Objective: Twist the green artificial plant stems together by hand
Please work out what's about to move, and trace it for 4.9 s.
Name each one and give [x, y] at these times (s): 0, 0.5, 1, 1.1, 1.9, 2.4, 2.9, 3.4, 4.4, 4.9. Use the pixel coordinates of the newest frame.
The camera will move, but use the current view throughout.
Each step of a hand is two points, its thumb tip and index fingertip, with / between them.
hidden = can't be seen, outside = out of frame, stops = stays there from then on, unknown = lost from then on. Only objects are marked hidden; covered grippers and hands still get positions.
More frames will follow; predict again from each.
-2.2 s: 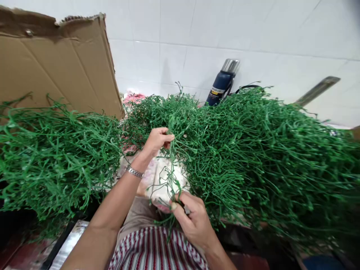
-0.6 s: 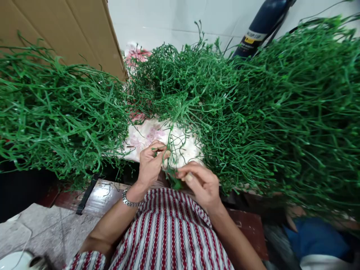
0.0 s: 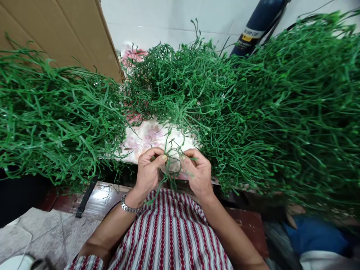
bunch of green artificial plant stems: [170, 157] [173, 158] [174, 154] [176, 157] [178, 158] [174, 158] [176, 158] [175, 165] stops
left hand: [167, 154]/[163, 156] [170, 158]/[170, 154] [171, 161]/[169, 163] [172, 163]/[171, 165] [174, 166]/[178, 169] [175, 166]/[172, 169] [175, 166]/[173, 172] [176, 179]/[171, 186] [170, 168]/[170, 171] [174, 169]/[173, 171]
right hand: [182, 156]/[182, 159] [183, 165]/[183, 170] [204, 177]/[198, 161] [184, 168]/[184, 155] [180, 167]/[179, 168] [179, 167]/[177, 165] [181, 165]/[177, 165] [176, 176]/[177, 182] [198, 164]/[187, 169] [167, 172]/[172, 174]

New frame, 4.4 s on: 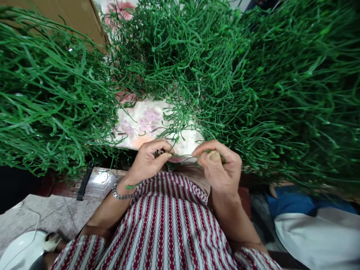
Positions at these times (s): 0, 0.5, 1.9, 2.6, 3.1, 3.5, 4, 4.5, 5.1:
bunch of green artificial plant stems: [177, 146] [176, 147] [177, 145] [170, 144] [171, 143] [172, 145] [174, 145] [179, 153] [174, 142]
left hand: [172, 153]/[172, 157] [176, 154]/[175, 156] [175, 155]/[171, 158] [174, 151]/[171, 153] [169, 151]/[170, 154] [173, 153]/[167, 158] [174, 154]/[162, 161] [176, 168]/[162, 171] [174, 149]/[164, 158]
right hand: [208, 149]/[193, 154] [168, 158]/[174, 160] [180, 153]/[179, 154] [170, 156]/[172, 149] [174, 155]/[173, 155] [177, 153]/[176, 153] [175, 157]/[178, 163] [176, 176]/[189, 174] [175, 152]/[180, 160]

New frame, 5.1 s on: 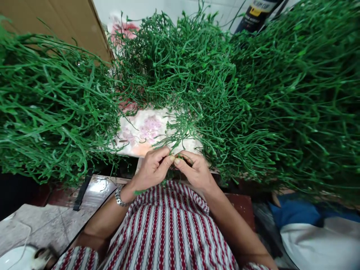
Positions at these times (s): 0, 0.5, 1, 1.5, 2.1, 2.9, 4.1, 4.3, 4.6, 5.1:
left hand: [174, 155]/[164, 164] [171, 162]/[163, 171] [166, 149]/[160, 159] [172, 149]/[165, 160] [170, 148]/[165, 159] [167, 147]/[165, 158] [170, 144]/[161, 155] [164, 136]/[159, 149] [163, 137]/[159, 149] [176, 142]/[169, 154]
right hand: [174, 159]/[179, 167] [176, 167]/[179, 174] [184, 155]/[180, 157] [168, 161]/[174, 165] [167, 168]/[162, 170] [172, 166]/[172, 172] [180, 177]/[179, 183] [199, 164]/[190, 169] [194, 153]/[189, 155] [180, 159]/[177, 160]

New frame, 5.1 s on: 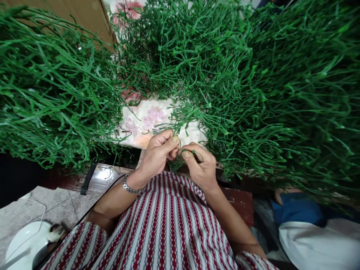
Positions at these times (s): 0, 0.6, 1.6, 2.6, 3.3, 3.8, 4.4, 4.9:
bunch of green artificial plant stems: [179, 137] [183, 131] [180, 134] [177, 147] [175, 141] [175, 142] [175, 143] [174, 139]
left hand: [180, 135]/[172, 147] [184, 137]/[177, 149] [159, 136]/[161, 128] [175, 159]/[176, 165] [175, 146]/[173, 150] [172, 146]/[178, 146] [169, 153]/[172, 150] [167, 152]/[168, 156]
right hand: [184, 153]/[180, 153] [206, 172]/[197, 178] [197, 157]/[196, 154] [179, 165]/[180, 164] [197, 149]/[192, 152] [171, 158]/[169, 153] [178, 157]/[175, 153] [191, 155]/[187, 148]

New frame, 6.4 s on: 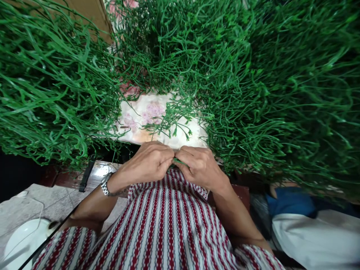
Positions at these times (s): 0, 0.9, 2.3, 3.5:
bunch of green artificial plant stems: [174, 140] [176, 133] hidden [185, 125]
left hand: [170, 157]/[164, 166] [175, 146]/[171, 155] unknown
right hand: [178, 158]/[180, 163] [170, 160]/[172, 145] [303, 147]/[339, 119] [177, 159]/[166, 158]

